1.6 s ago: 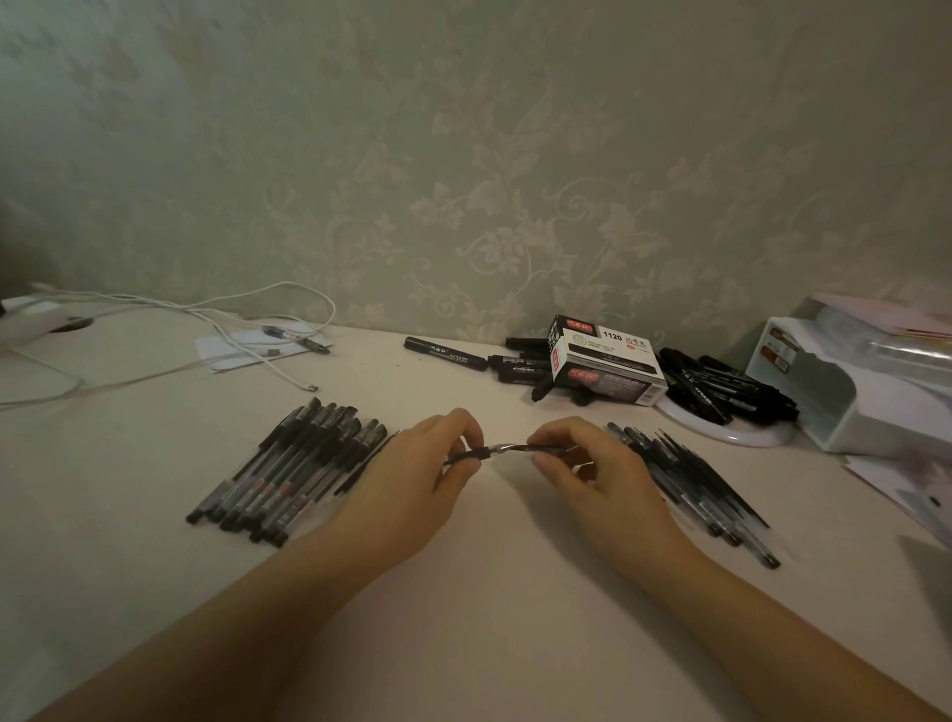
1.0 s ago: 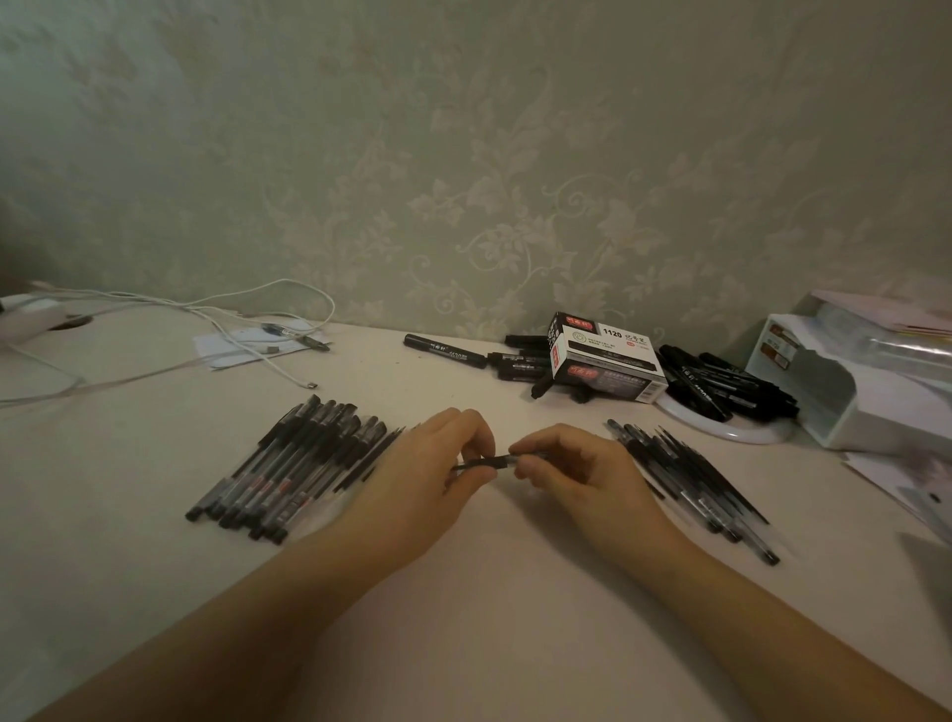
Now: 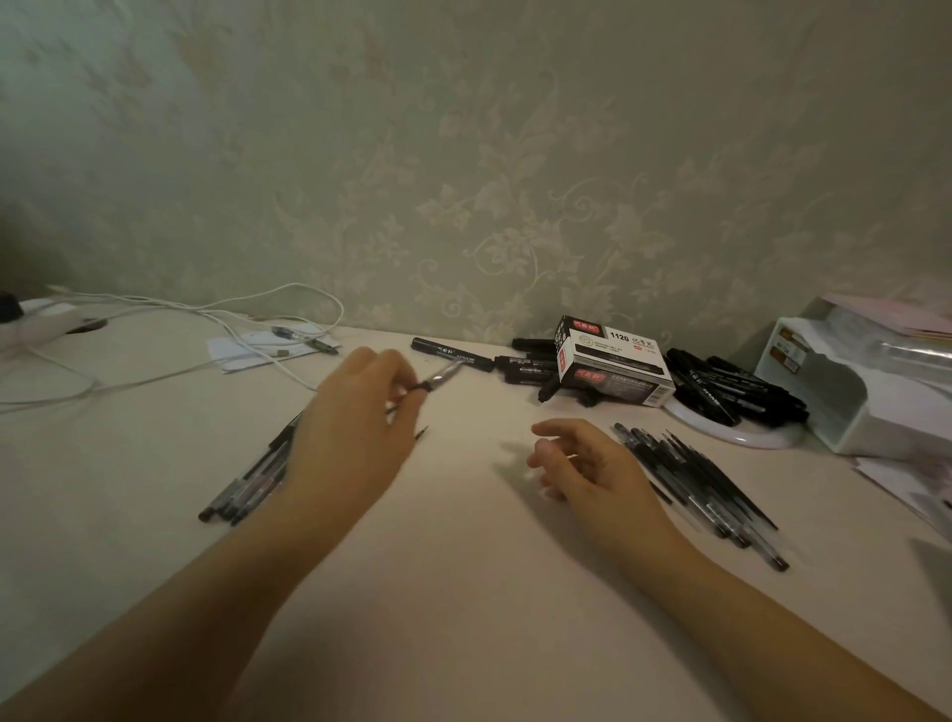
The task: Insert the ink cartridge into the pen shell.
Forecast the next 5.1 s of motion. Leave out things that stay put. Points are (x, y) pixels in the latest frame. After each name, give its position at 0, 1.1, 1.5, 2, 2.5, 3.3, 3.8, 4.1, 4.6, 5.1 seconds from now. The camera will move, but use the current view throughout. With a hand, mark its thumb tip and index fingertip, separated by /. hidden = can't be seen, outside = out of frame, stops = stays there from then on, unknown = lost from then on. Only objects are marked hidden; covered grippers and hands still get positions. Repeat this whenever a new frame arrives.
black gel pen shell: hidden hidden (652, 451) (654, 449) (509, 491) (492, 474) (496, 475) (485, 462) (482, 452) (486, 466)
clear pen cap with black clip: hidden hidden hidden (623, 396) (532, 422) (542, 460) (547, 460) (553, 449) (555, 466) (555, 469)
left hand: (419, 389)/(414, 388) (461, 443)/(459, 438) (490, 467)/(488, 462) (490, 463)/(489, 465) (508, 471)/(524, 457) (521, 473)/(508, 496) (528, 470)/(488, 492) (528, 465)/(462, 486) (511, 455)/(482, 461) (506, 464)/(487, 463)
right hand: (536, 446)/(529, 433) (609, 435)/(604, 436) (646, 443)/(655, 447) (635, 410)/(644, 421) (521, 444)/(513, 458) (511, 457)/(516, 474) (516, 449)/(523, 474) (530, 441)/(527, 453) (541, 467)/(539, 460) (539, 468)/(538, 458)

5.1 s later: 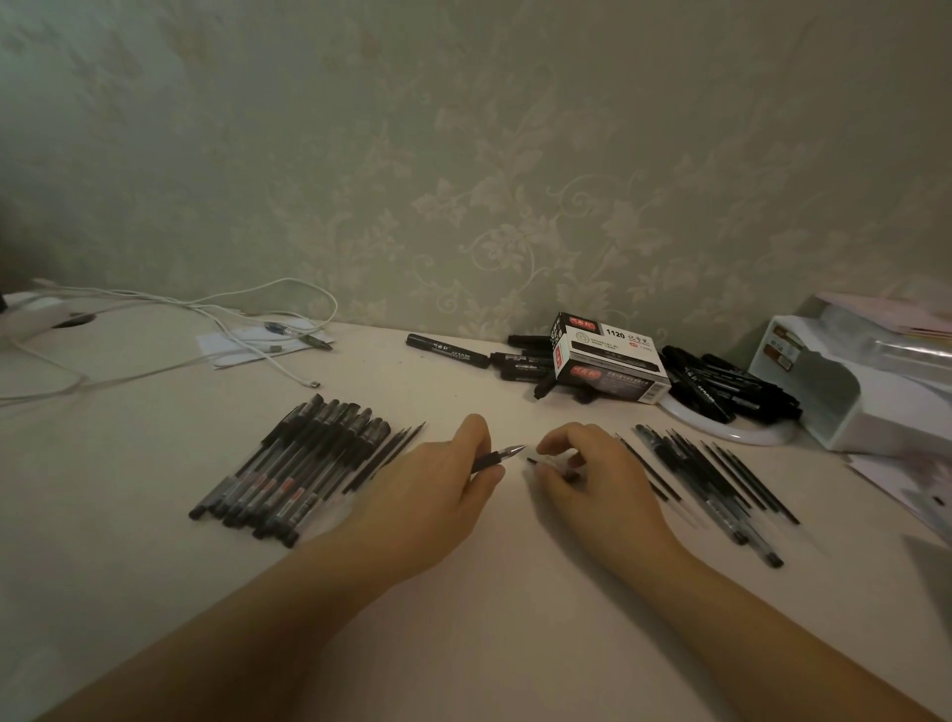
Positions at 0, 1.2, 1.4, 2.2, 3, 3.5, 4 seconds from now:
silver pen tip cone: (512, 450) (519, 463) (518, 464) (516, 465) hidden hidden (518, 486)
thin black ink cartridge: hidden hidden hidden hidden (514, 449) (513, 439) (539, 426)
left hand: (503, 461)/(484, 460) (516, 471)/(506, 471) (514, 472)/(503, 472) (513, 472)/(505, 473) (493, 456)/(516, 439) (499, 450)/(521, 428) (513, 449)/(541, 408)
right hand: (536, 465)/(535, 455) (519, 452)/(513, 462) (517, 462)/(513, 459) (514, 460)/(510, 450) (517, 470)/(522, 476) (509, 468)/(513, 472) (548, 414)/(526, 418)

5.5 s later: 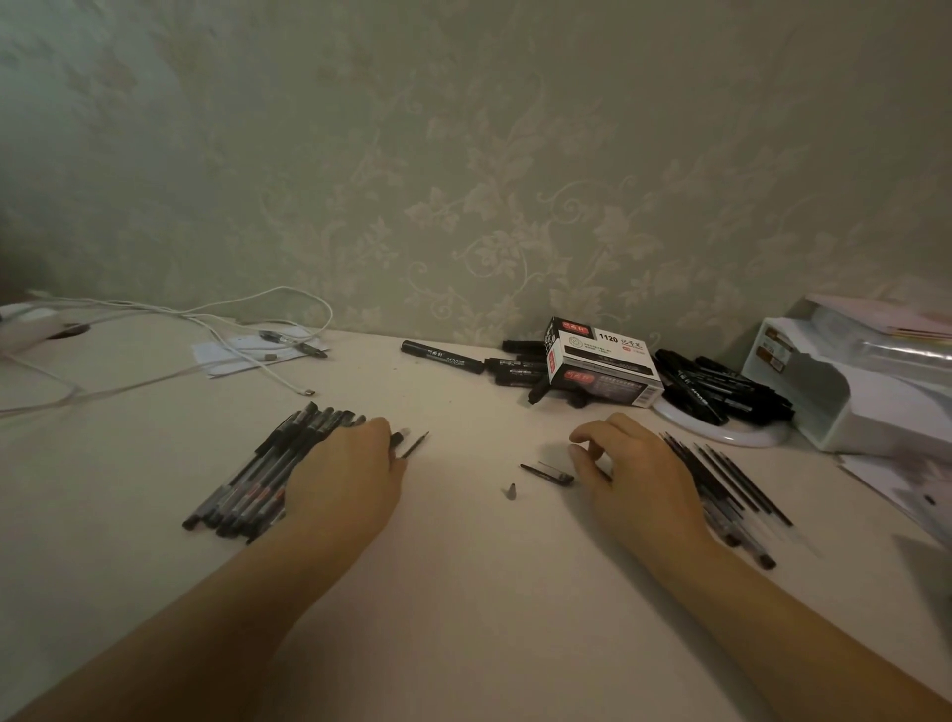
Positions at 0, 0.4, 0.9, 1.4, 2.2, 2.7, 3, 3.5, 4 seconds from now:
black gel pen shell: (393, 441) (418, 424) (486, 446) (472, 461) (468, 458) (468, 463) (467, 471) stops
silver pen tip cone: (510, 491) (510, 491) (510, 491) (510, 491) (510, 491) (511, 471) (511, 459) stops
thin black ink cartridge: (412, 448) (444, 422) (542, 435) (565, 429) (526, 428) (505, 446) hidden hidden hidden
left hand: (401, 441)/(385, 446) (427, 420)/(410, 429) (508, 451)/(496, 453) (500, 454)/(506, 456) (496, 448)/(506, 441) (499, 454)/(515, 445) (498, 464)/(514, 460) (499, 467)/(510, 464) (499, 467)/(507, 467)
right hand: (575, 442)/(569, 435) (575, 433)/(568, 430) (521, 437)/(508, 449) (589, 404)/(565, 420) (504, 466)/(514, 449) (520, 471)/(513, 473) (517, 461)/(510, 452) (512, 462)/(510, 466) (503, 455)/(504, 479)

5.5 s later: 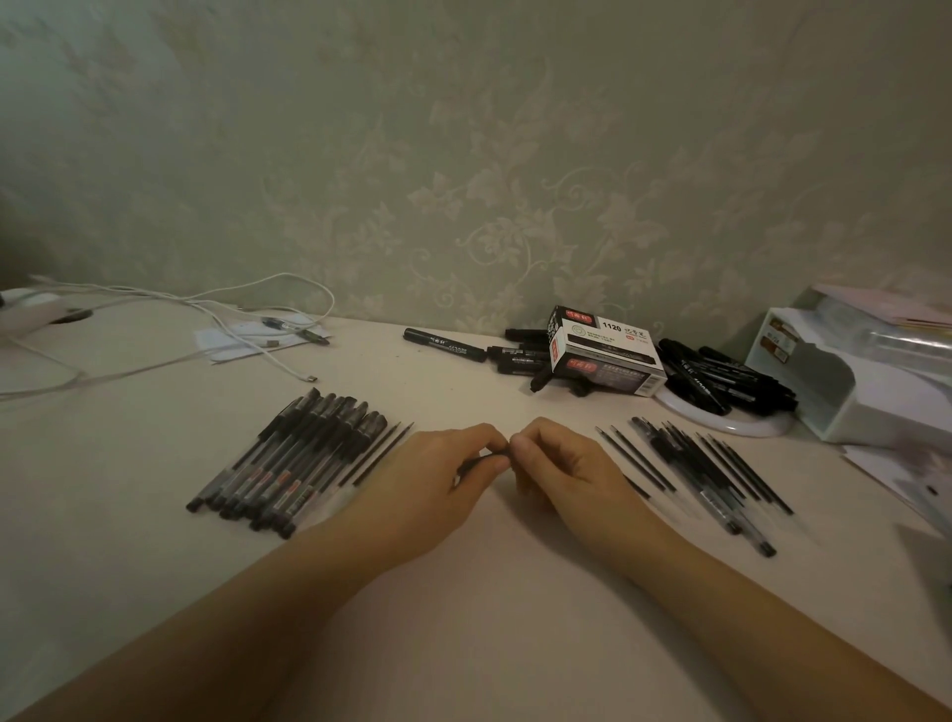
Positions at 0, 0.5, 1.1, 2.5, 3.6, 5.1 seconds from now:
black gel pen shell: (472, 462) (472, 452) (467, 448) (489, 453) (327, 405) hidden
clear pen cap with black clip: hidden hidden (549, 439) (518, 448) (344, 390) hidden
black gel pen shell: (686, 476) (686, 476) (686, 476) (686, 476) (686, 476) (651, 438)
left hand: (508, 455)/(513, 461) (507, 446)/(510, 448) (485, 448)/(483, 443) (500, 450)/(493, 460) (321, 405)/(319, 403) (486, 462)/(488, 467)
right hand: (510, 439)/(512, 474) (517, 430)/(509, 459) (543, 433)/(546, 442) (529, 430)/(539, 467) (532, 437)/(519, 454) (650, 438)/(660, 444)

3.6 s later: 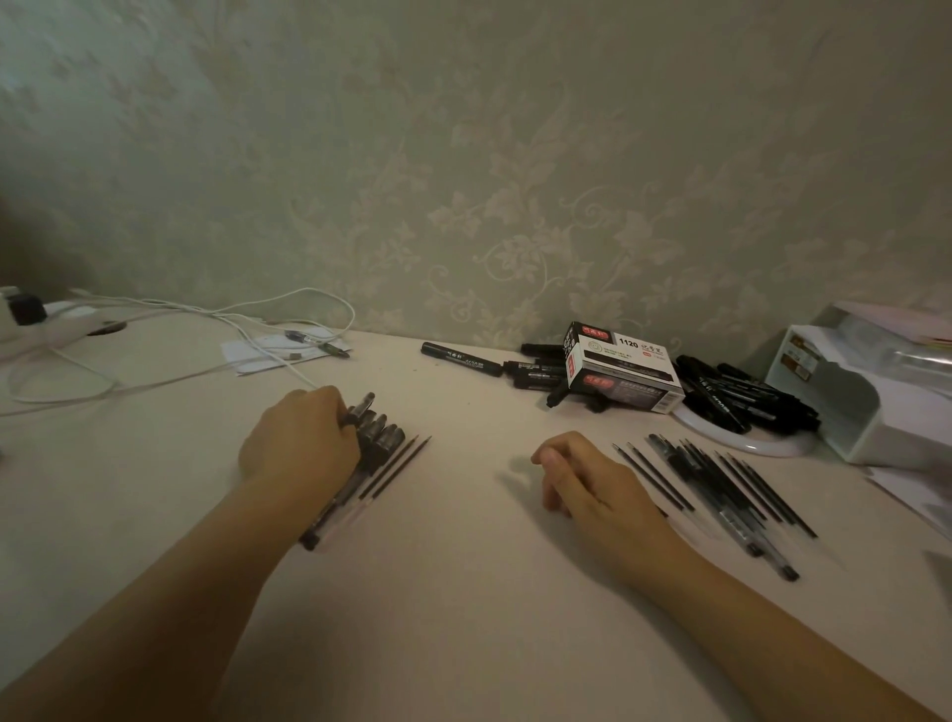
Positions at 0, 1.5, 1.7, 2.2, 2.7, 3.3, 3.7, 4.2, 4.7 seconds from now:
black gel pen shell: (705, 494) (669, 456) (676, 439) (513, 467) (495, 470) (482, 449) (484, 450) (498, 469) (503, 470)
clear pen cap with black clip: hidden (657, 443) (652, 401) (544, 439) (536, 458) (552, 436) (529, 471) (523, 500) (523, 500)
silver pen tip cone: hidden hidden hidden hidden hidden (508, 434) (508, 435) (523, 462) (523, 470)
left hand: (343, 418)/(340, 416) (504, 478)/(505, 483) (508, 472)/(509, 478) (516, 473)/(530, 459) (522, 465)/(507, 478) (524, 445)/(464, 476) (503, 452)/(489, 449) (513, 470)/(508, 473) (514, 464)/(514, 487)
right hand: (549, 454)/(536, 470) (668, 456)/(678, 462) (654, 406)/(659, 414) (523, 449)/(527, 443) (522, 462)/(517, 466) (557, 441)/(551, 440) (534, 471)/(532, 470) (533, 446)/(525, 453) (524, 463)/(522, 466)

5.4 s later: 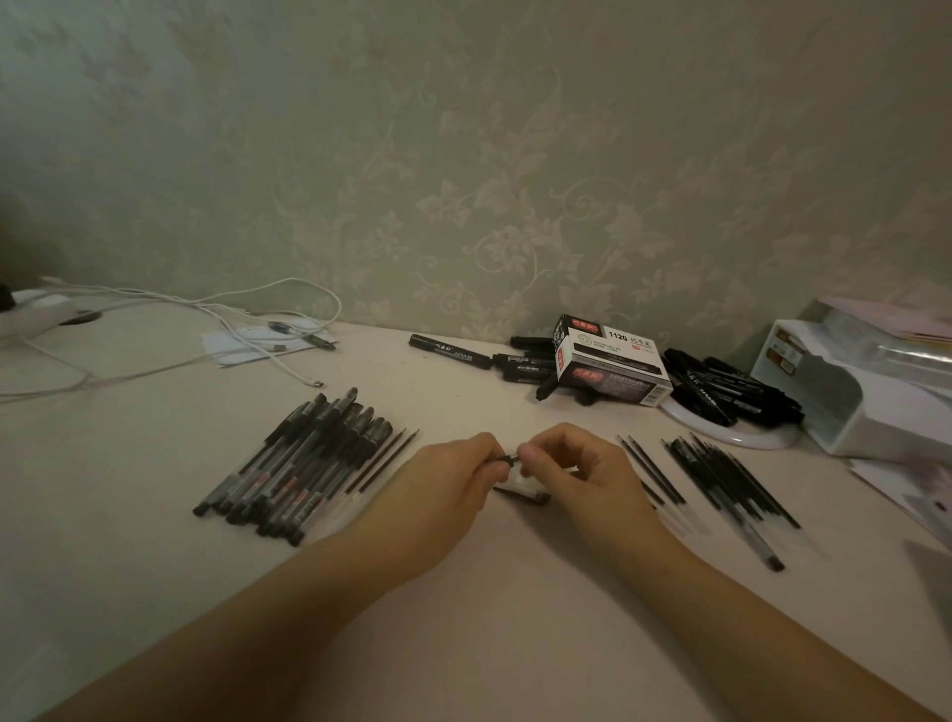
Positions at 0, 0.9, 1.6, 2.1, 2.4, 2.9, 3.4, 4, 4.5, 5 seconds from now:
black gel pen shell: (494, 460) (489, 456) (486, 452) (493, 444) (490, 445) (422, 426) (389, 436) (479, 437) (476, 449) (478, 450)
silver pen tip cone: (518, 459) (559, 426) (534, 473) stops
thin black ink cartridge: hidden (528, 439) (525, 434) (533, 424) (581, 408) (588, 454) (605, 446) hidden hidden hidden
thin black ink cartridge: (388, 462) (388, 462) (388, 462) (388, 462) (388, 462) (398, 452) (407, 443) (530, 435) (567, 416) (569, 419)
left hand: (506, 457)/(503, 474) (494, 450)/(513, 447) (485, 448)/(511, 438) (497, 440)/(529, 423) (492, 441)/(513, 421) (439, 433)/(428, 426) (389, 431)/(376, 432) (511, 444)/(505, 451) (499, 440)/(518, 432) (503, 442)/(522, 438)
right hand: (517, 449)/(518, 457) (558, 424)/(550, 420) (530, 471)/(524, 468) (530, 430)/(520, 424) (603, 395)/(594, 391) (584, 450)/(585, 448) (614, 442)/(611, 438) (514, 444)/(506, 447) (599, 399)/(579, 408) (599, 400)/(581, 408)

